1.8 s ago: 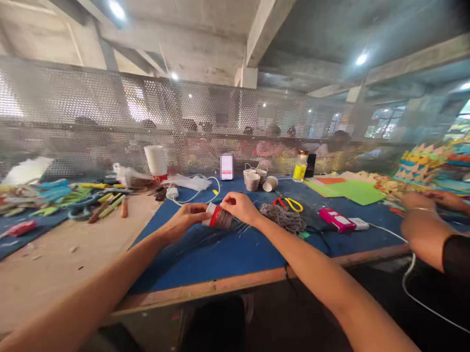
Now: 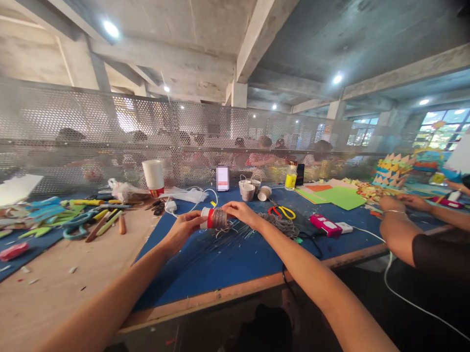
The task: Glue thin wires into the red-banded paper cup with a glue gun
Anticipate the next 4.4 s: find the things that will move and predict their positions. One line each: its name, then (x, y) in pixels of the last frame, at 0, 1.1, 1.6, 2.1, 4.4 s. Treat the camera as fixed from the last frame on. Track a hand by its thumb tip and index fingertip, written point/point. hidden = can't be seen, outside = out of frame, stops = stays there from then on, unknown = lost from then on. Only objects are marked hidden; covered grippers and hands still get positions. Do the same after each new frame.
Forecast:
left hand: (208, 217)/(210, 219) (205, 214)/(205, 217) (206, 216)/(205, 219) (205, 216)/(204, 220) (191, 219)/(193, 219)
right hand: (223, 209)/(221, 211) (217, 220)/(218, 209) (217, 221)/(218, 209) (216, 221)/(218, 209) (226, 218)/(226, 207)

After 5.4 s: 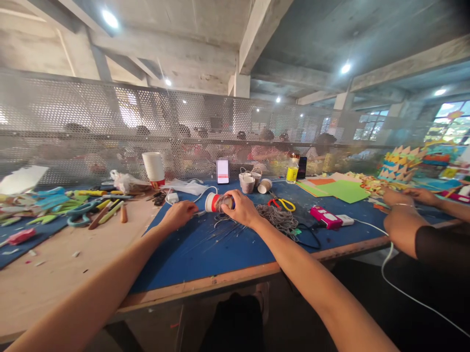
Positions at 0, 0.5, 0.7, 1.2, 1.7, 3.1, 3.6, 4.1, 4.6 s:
white charger with cable: (173, 198) (174, 199) (175, 199) (178, 201) (177, 201) (172, 199) (173, 208) (170, 203) (170, 202)
left hand: (195, 210)/(197, 212) (175, 204)/(173, 193) unknown
right hand: (224, 206)/(225, 196) (223, 206)/(225, 196) (223, 207)/(224, 197) (221, 210)/(222, 200) (224, 207)/(224, 202) (189, 189)/(187, 201) (202, 178)/(201, 186) (192, 189)/(189, 195) (191, 194)/(193, 197)

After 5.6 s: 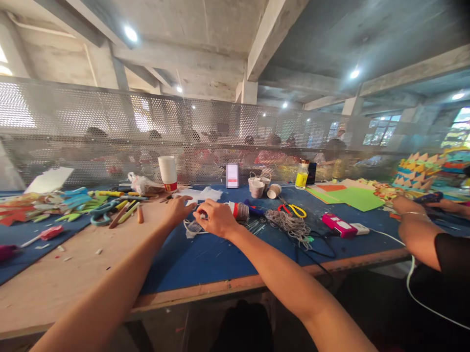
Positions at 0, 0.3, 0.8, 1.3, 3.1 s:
white charger with cable: (191, 217) (189, 220) (187, 213) (189, 207) (184, 207)
left hand: (194, 203)/(192, 199) (192, 207)/(190, 204) (187, 209)/(184, 205) (186, 207)/(184, 207) (191, 201)/(187, 199)
right hand: (196, 214)/(199, 213) (196, 220)/(195, 218) (200, 223)/(194, 224) (198, 224)/(195, 227) (204, 215)/(201, 214)

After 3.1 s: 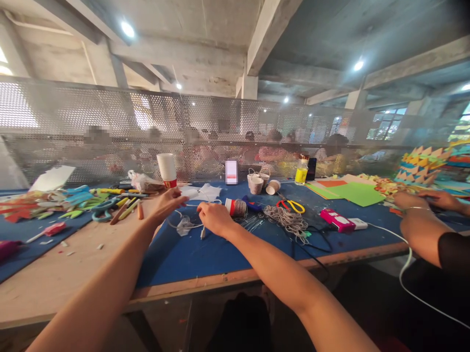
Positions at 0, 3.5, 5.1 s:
white charger with cable: (182, 203) hidden (33, 270)

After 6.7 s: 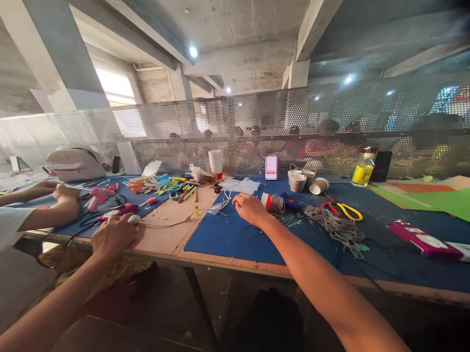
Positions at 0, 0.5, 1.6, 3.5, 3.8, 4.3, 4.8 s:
white charger with cable: (134, 219) (129, 220) hidden (125, 219) stops

